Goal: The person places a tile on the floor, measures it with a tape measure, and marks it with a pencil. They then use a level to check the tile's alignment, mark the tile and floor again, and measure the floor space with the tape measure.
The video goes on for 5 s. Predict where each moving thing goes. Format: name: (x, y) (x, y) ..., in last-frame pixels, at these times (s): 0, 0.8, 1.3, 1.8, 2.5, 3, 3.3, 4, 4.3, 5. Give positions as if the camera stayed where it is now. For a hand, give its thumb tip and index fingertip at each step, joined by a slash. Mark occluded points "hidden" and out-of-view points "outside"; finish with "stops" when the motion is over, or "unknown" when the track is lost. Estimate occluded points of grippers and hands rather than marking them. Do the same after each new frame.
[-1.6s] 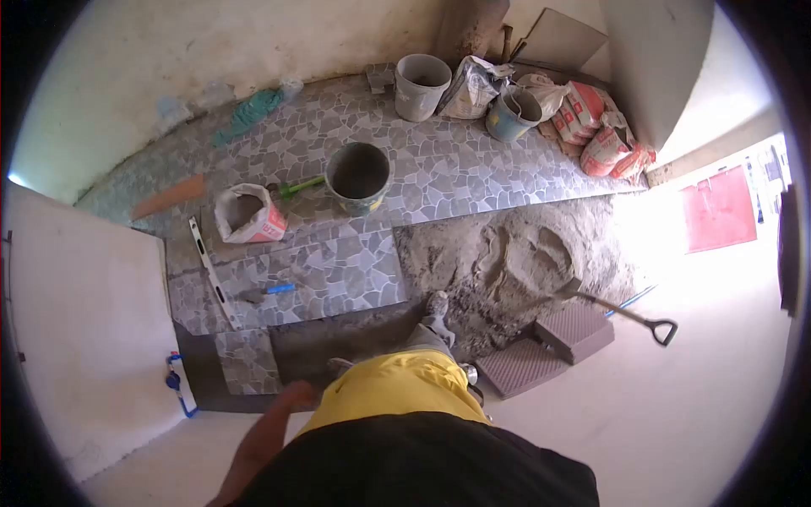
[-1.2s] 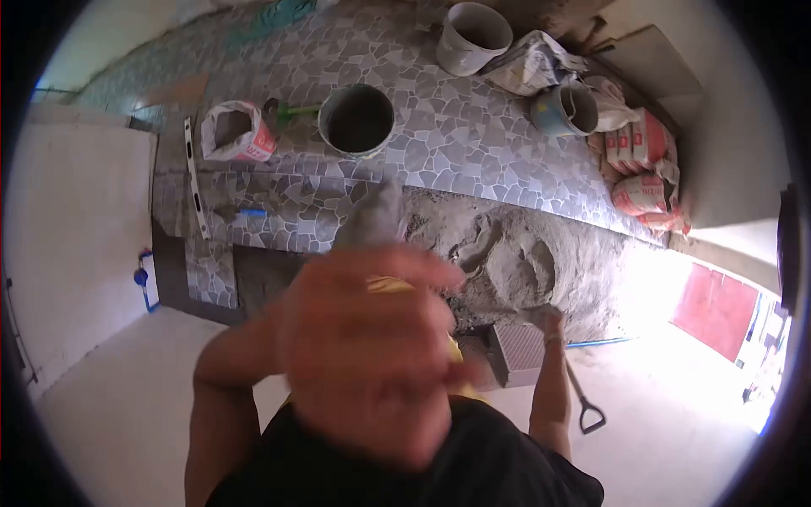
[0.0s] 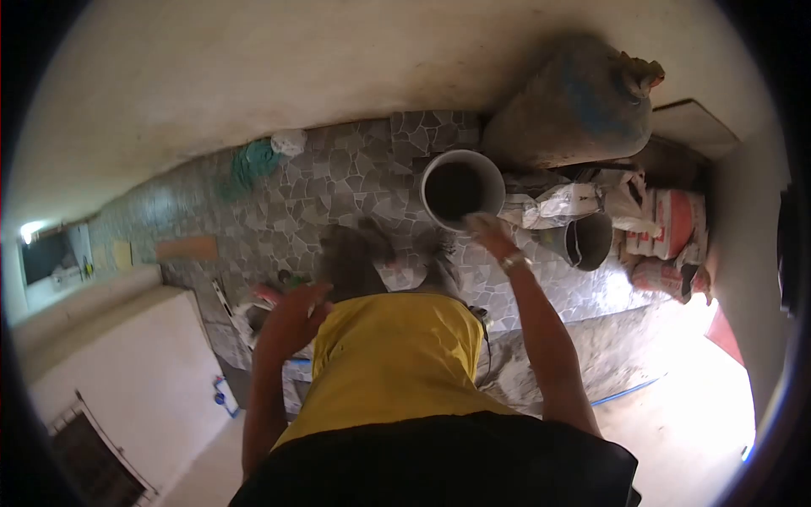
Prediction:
rectangular grey stone-pattern tile: hidden hidden (413, 143) (413, 143) (413, 143) (423, 138) (429, 141) (350, 172) (360, 249) (378, 401)
jagged tile offcut with brown ribbed back: (428, 137) (406, 149) (390, 148) (336, 150) (336, 129) (340, 127) (328, 123) stops
left hand: (330, 311)/(329, 290) (359, 165)/(360, 170) (363, 151)/(363, 160) (299, 162)/(302, 172) (298, 126)/(304, 131) (294, 118)/(303, 120) (296, 139)/(301, 146) (274, 165)/(279, 179) (274, 164)/(272, 172) (459, 276)/(458, 267)
right hand: (472, 226)/(468, 226) (406, 163)/(416, 170) (367, 173)/(370, 178) (306, 171)/(309, 176) (380, 158)/(380, 160) (402, 144)/(402, 149) (398, 153)/(399, 158) (347, 193)/(345, 191) (338, 255)/(333, 251) (356, 409)/(360, 398)

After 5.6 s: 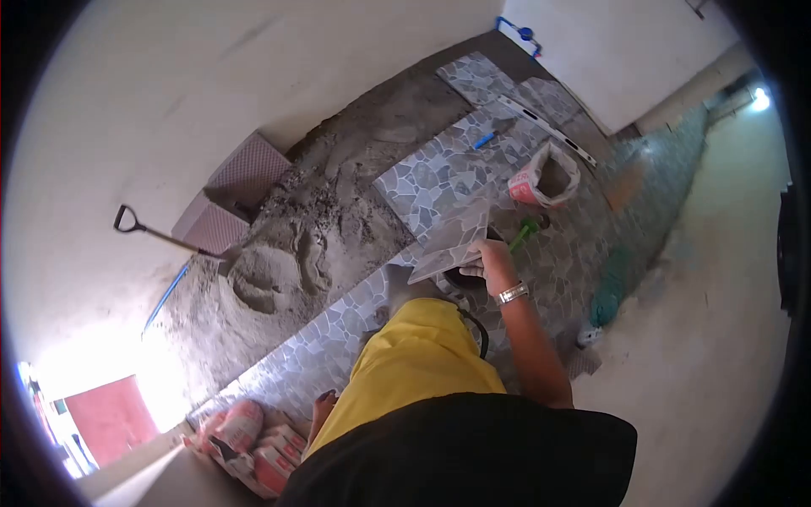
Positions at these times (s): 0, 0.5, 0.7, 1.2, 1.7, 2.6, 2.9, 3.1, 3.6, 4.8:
rectangular grey stone-pattern tile: (452, 243) (390, 166) (378, 108) (364, 10) (401, 20) (475, 55) (481, 76) (477, 84) (472, 98) (474, 80)
tape measure with green blade: hidden hidden hidden hidden hidden hidden (495, 77) (498, 75) (497, 89) (475, 75)
left hand: (333, 391)/(335, 387) (262, 232)/(267, 231) (261, 185)/(264, 183) (334, 61)/(337, 69) outside/(366, 2) (468, 48)/(468, 50) (470, 73)/(469, 74) (468, 82)/(467, 82) (462, 99)/(461, 100) (454, 59)/(455, 61)
right hand: (474, 244)/(468, 247) (402, 157)/(401, 163) (387, 104)/(392, 109) outside (478, 56)/(483, 63) (446, 72)/(438, 82) (492, 74)/(492, 79) (494, 72)/(497, 76) (494, 85)/(498, 89) (470, 78)/(477, 76)

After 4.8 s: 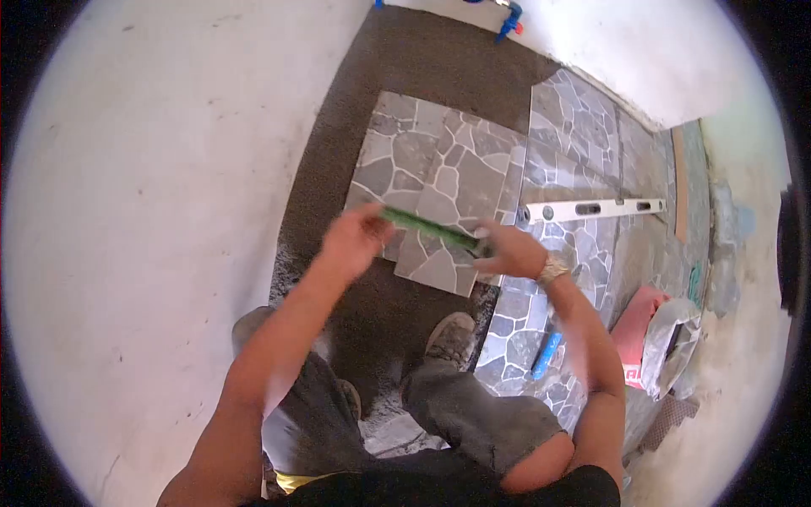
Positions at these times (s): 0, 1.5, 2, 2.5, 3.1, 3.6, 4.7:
tape measure with green blade: (482, 242) (462, 104) (462, 105) (438, 230) (421, 261) (419, 263) (381, 240)
left hand: (374, 208)/(378, 211) (384, 261)/(384, 248) (385, 262)/(384, 250) (402, 343)/(405, 336) (391, 352)/(395, 344) (392, 352)/(397, 346) (380, 207)/(385, 215)
right hand: (474, 265)/(477, 229) (458, 110)/(456, 97) (461, 112)/(457, 98) (435, 238)/(432, 221) (418, 268)/(416, 250) (417, 269)/(415, 253) (541, 363)/(543, 325)

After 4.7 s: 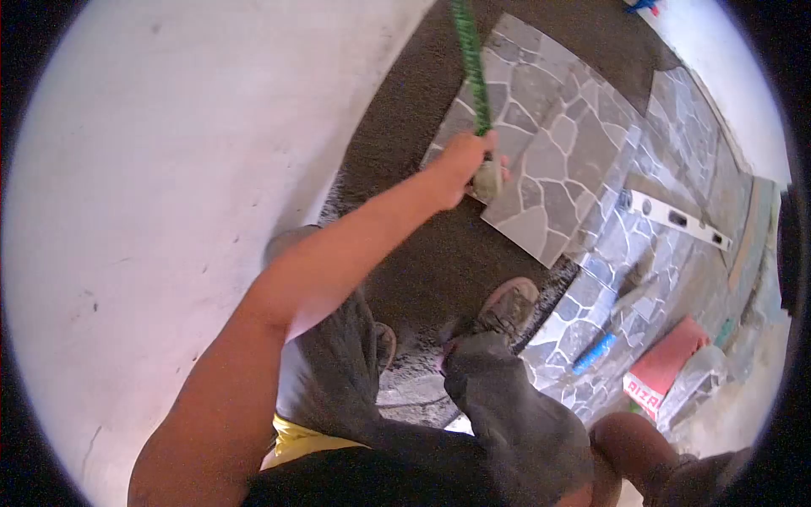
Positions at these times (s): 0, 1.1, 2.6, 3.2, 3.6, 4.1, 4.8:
tape measure with green blade: (487, 177) (479, 237) (483, 174) (489, 179) (497, 182) (501, 192) (506, 193)
yellow pencil: hidden (640, 233) hidden hidden hidden hidden (590, 280)
left hand: (497, 137)/(498, 149) (503, 224)/(492, 226) (495, 178)/(488, 170) (494, 180)/(490, 172) (505, 188)/(500, 178) (506, 196)/(505, 188) (511, 194)/(508, 184)
right hand: (674, 405)/(698, 366) (639, 261)/(633, 244) (605, 225)/(599, 225) (592, 230)/(587, 234) stops

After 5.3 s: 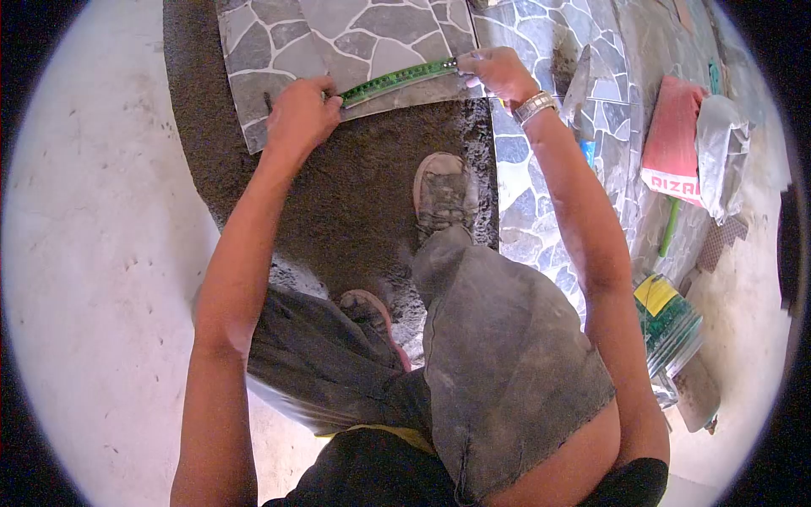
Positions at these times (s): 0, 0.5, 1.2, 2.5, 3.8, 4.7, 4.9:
yellow pencil: (503, 104) (505, 104) (502, 103) (483, 63) (477, 63) (436, 92) (419, 99)
right hand: (462, 61)/(460, 69) (455, 63)/(461, 65) (460, 59)/(464, 71) (467, 55)/(463, 51) (460, 56)/(463, 52) (422, 84)/(416, 79) (405, 99)/(406, 93)

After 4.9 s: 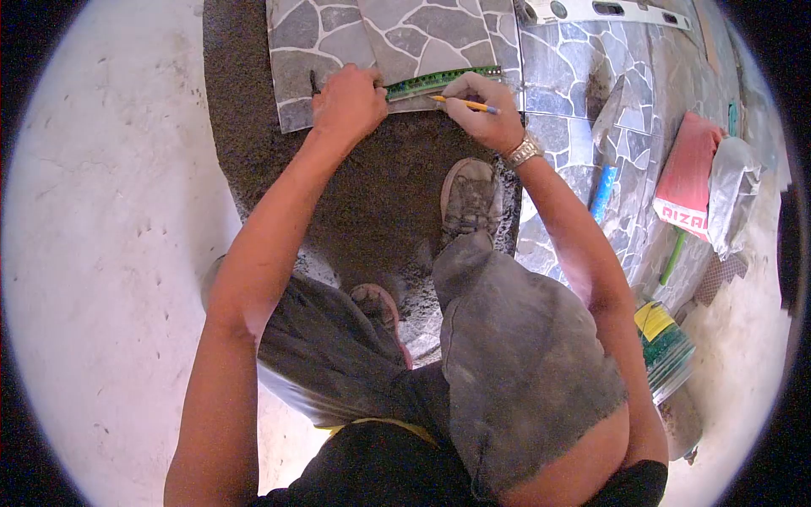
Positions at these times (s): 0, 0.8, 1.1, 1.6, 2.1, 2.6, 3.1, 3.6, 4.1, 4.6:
rectangular grey stone-pattern tile: (431, 38) (431, 38) (431, 38) (431, 38) outside (424, 48) stops
tape measure with green blade: (378, 93) (377, 92) (377, 92) (376, 93) (390, 81) (359, 83) outside outside stops
yellow pencil: (465, 104) (456, 99) (456, 97) (462, 98) (501, 55) (533, 69) outside outside outside hidden
left hand: (378, 91)/(372, 84) (379, 92)/(373, 86) (380, 92)/(373, 87) (378, 91)/(372, 86) (399, 76)/(388, 80) (369, 83)/(358, 86) outside stops
right hand: (452, 101)/(453, 96) (443, 99)/(444, 95) (444, 98)/(443, 94) (450, 95)/(449, 92) (497, 61)/(493, 43) (519, 70)/(520, 71) outside outside outside outside

